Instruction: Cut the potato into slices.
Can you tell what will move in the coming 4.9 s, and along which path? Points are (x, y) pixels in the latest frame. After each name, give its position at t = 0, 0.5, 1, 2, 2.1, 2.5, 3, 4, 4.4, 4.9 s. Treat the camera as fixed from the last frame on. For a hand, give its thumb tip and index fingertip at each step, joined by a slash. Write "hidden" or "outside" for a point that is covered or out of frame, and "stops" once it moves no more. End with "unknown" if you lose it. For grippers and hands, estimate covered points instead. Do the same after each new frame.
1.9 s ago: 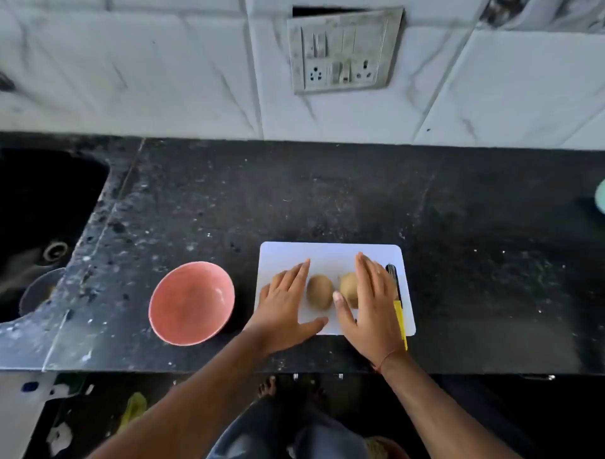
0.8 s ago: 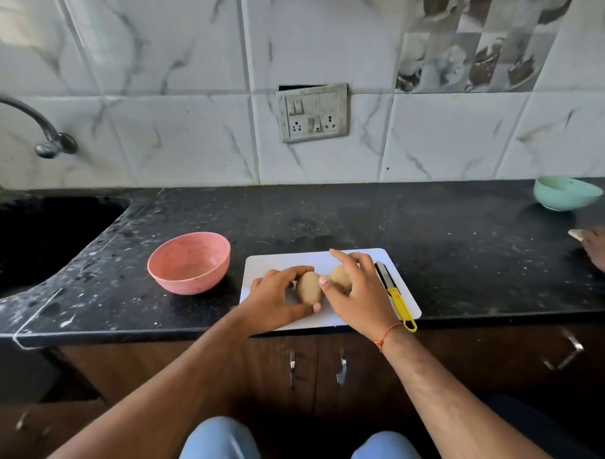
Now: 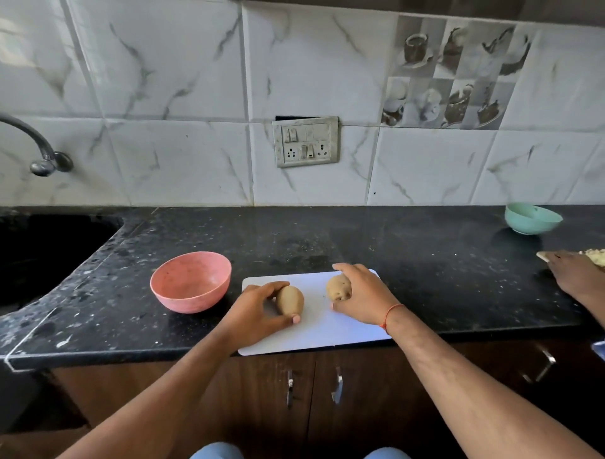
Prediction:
yellow-handled knife: (386, 310) (386, 310) (386, 311) (390, 302) (393, 290) (322, 304) (313, 307) (308, 307) (308, 305) (310, 312)
right hand: (335, 306)/(335, 267) (343, 298)/(346, 256) (395, 322)/(403, 319) (397, 309)/(410, 323) (393, 297)/(398, 310) (323, 308)/(327, 315) (316, 313)/(319, 312) (315, 317)/(313, 294) (313, 314)/(313, 304) (315, 315)/(315, 312)

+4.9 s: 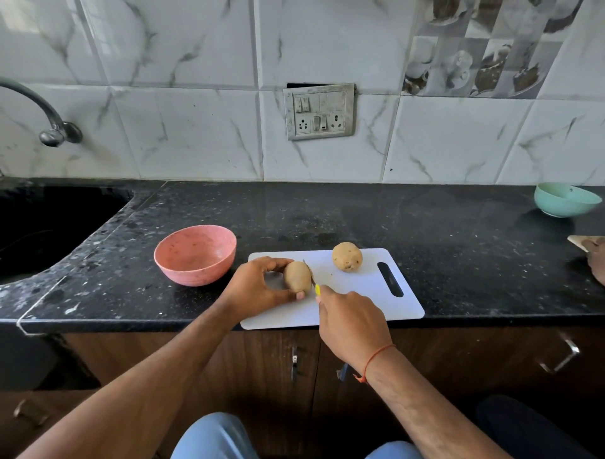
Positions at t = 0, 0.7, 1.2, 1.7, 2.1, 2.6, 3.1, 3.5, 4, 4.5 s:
yellow-handled knife: (318, 290) (315, 285) (329, 283) (313, 277) (306, 269) (308, 273) (311, 281) (312, 283) (312, 286) (313, 290)
right hand: (321, 293)/(321, 290) (316, 291)/(317, 290) (332, 288)/(334, 286) (317, 282)/(318, 267) (313, 275)/(314, 272) (314, 279)/(313, 280) (316, 286)/(317, 288) (316, 287)/(318, 290) (316, 288)/(319, 294) (316, 294)/(318, 297)

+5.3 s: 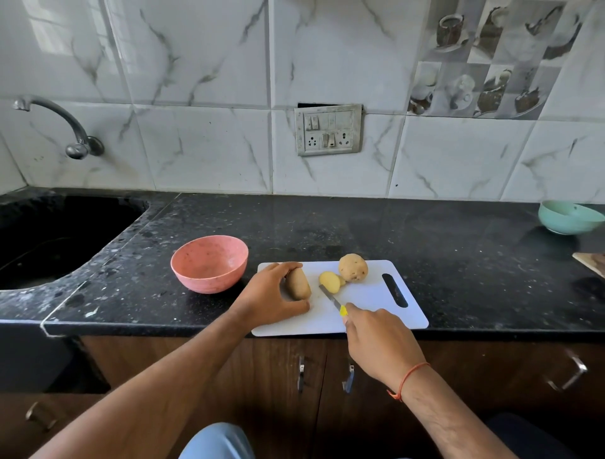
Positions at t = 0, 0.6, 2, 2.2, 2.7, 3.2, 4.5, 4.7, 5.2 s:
yellow-handled knife: (343, 309) (337, 308) (322, 294) (321, 293) (314, 291) (316, 297) (355, 284) (352, 279) (315, 287)
right hand: (345, 312)/(343, 311) (337, 309)/(335, 300) (322, 298)/(323, 295) (320, 297)/(322, 291) (316, 296)/(317, 299) (319, 302)/(322, 311) (361, 287)/(348, 291) (360, 282)/(349, 289) (319, 288)/(322, 302)

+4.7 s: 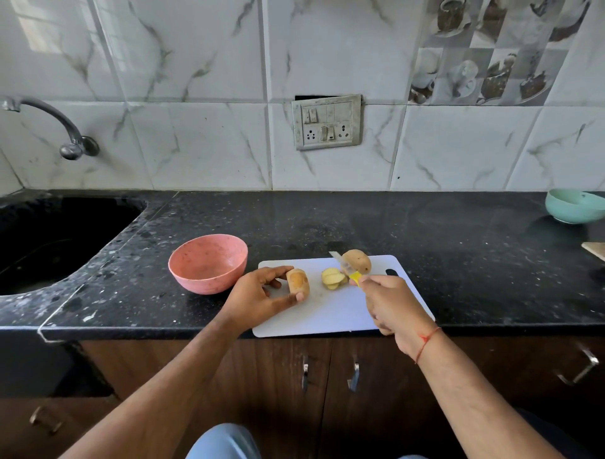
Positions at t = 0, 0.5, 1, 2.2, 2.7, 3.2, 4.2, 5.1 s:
yellow-handled knife: (355, 276) (317, 285) (312, 287) (308, 281) (308, 286) (314, 296) (324, 316) (329, 287)
right hand: (364, 279)/(352, 287) (321, 286)/(325, 300) (315, 291)/(317, 287) (315, 289)/(313, 287) (312, 291)/(313, 296) (315, 301)/(319, 307) (325, 325)/(327, 322) (335, 292)/(335, 304)

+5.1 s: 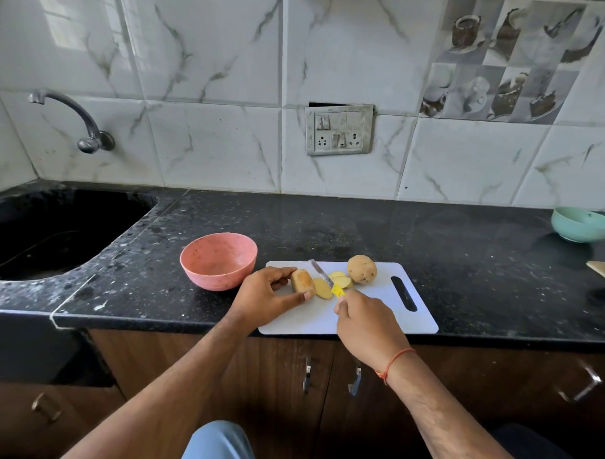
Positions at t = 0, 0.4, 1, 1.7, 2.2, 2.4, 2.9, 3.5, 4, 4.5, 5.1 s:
yellow-handled knife: (337, 290) (322, 289) (321, 289) (320, 286) (321, 287) (320, 288) (318, 287) (321, 289) (323, 286) (322, 286) (324, 294)
left hand: (311, 294)/(296, 267) (311, 293)/(296, 268) (311, 295)/(296, 269) (308, 296)/(304, 277) stops
right hand: (342, 295)/(342, 307) (327, 295)/(330, 302) (321, 298)/(324, 293) (323, 293)/(326, 298) (324, 296)/(327, 301) (322, 297)/(325, 303) (321, 296)/(324, 300) (326, 298)/(331, 309) (330, 293)/(335, 306) (326, 291)/(334, 308) (328, 298)/(336, 316)

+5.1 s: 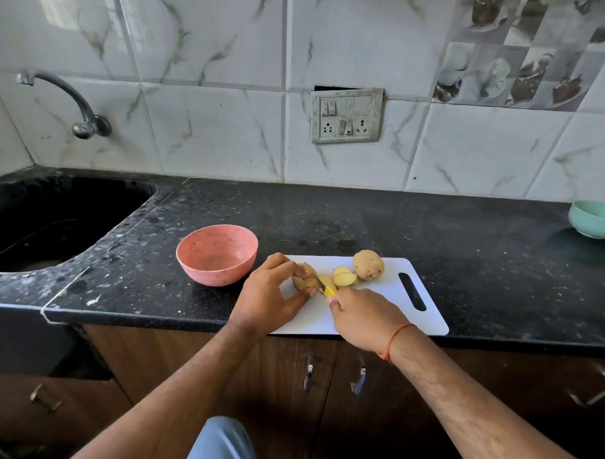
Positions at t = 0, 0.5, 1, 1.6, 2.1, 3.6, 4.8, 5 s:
yellow-handled knife: (328, 292) (328, 291) (327, 287) (321, 286) (320, 282) (345, 309) (341, 301) (329, 291)
left hand: (313, 291)/(307, 275) (311, 289)/(305, 276) (311, 288)/(305, 274) (311, 290)/(305, 274) (310, 287)/(302, 275) (308, 302)/(297, 258) (311, 296)/(297, 260) (308, 300)/(288, 262)
right hand: (332, 296)/(341, 315) (332, 298)/(342, 316) (333, 293)/(342, 308) (324, 295)/(334, 310) (331, 292)/(333, 304) (345, 311)/(361, 334) (344, 306)/(343, 325) (335, 293)/(333, 308)

